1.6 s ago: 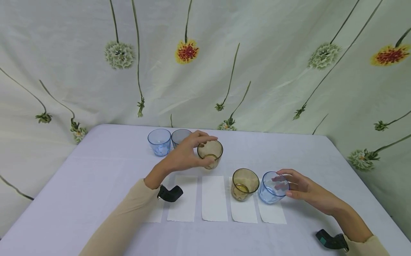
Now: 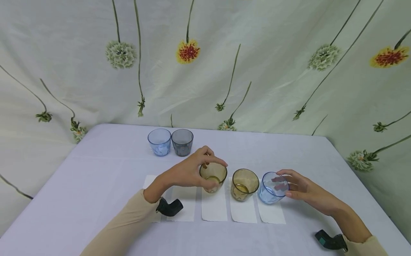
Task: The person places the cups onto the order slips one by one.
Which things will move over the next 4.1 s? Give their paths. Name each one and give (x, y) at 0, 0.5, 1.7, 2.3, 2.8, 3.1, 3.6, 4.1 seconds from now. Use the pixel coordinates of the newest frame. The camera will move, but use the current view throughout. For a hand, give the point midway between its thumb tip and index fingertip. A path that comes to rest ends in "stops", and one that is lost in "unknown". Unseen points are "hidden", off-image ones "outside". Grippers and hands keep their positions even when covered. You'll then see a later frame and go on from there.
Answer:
left hand: (214, 176) (215, 179) (216, 181) (217, 182) (215, 177) (214, 170) (206, 158) (191, 142)

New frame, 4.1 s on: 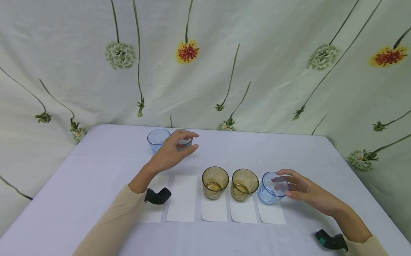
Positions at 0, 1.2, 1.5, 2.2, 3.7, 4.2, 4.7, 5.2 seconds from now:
left hand: (190, 142) (177, 132) (177, 133) (181, 136) (181, 139) (181, 140) (182, 141) (186, 144)

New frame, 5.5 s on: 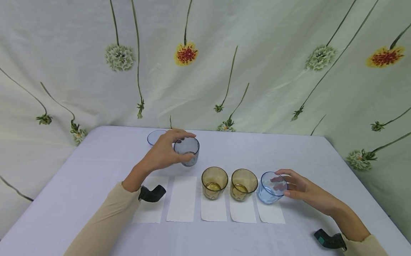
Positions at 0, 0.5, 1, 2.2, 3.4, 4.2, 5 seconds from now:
gray glass cup: (187, 151) (185, 156) (185, 162) (185, 177) (184, 181) stops
left hand: (186, 147) (186, 153) (187, 161) (186, 176) (187, 181) stops

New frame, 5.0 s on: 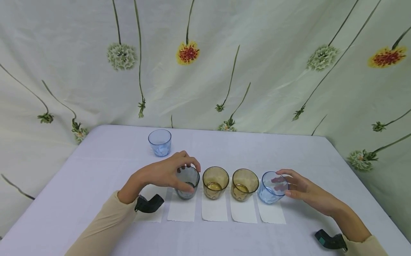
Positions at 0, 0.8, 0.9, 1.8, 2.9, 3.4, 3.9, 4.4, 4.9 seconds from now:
left hand: (189, 181) (183, 151) (180, 145) (157, 128) (158, 134) stops

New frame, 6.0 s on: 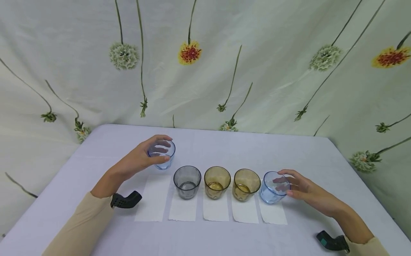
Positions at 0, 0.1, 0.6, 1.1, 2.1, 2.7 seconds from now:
blue glass cup: (161, 154) (161, 156) (159, 161) (156, 166) (153, 178) (153, 180)
left hand: (162, 150) (163, 152) (160, 159) (158, 165) (154, 178) (154, 179)

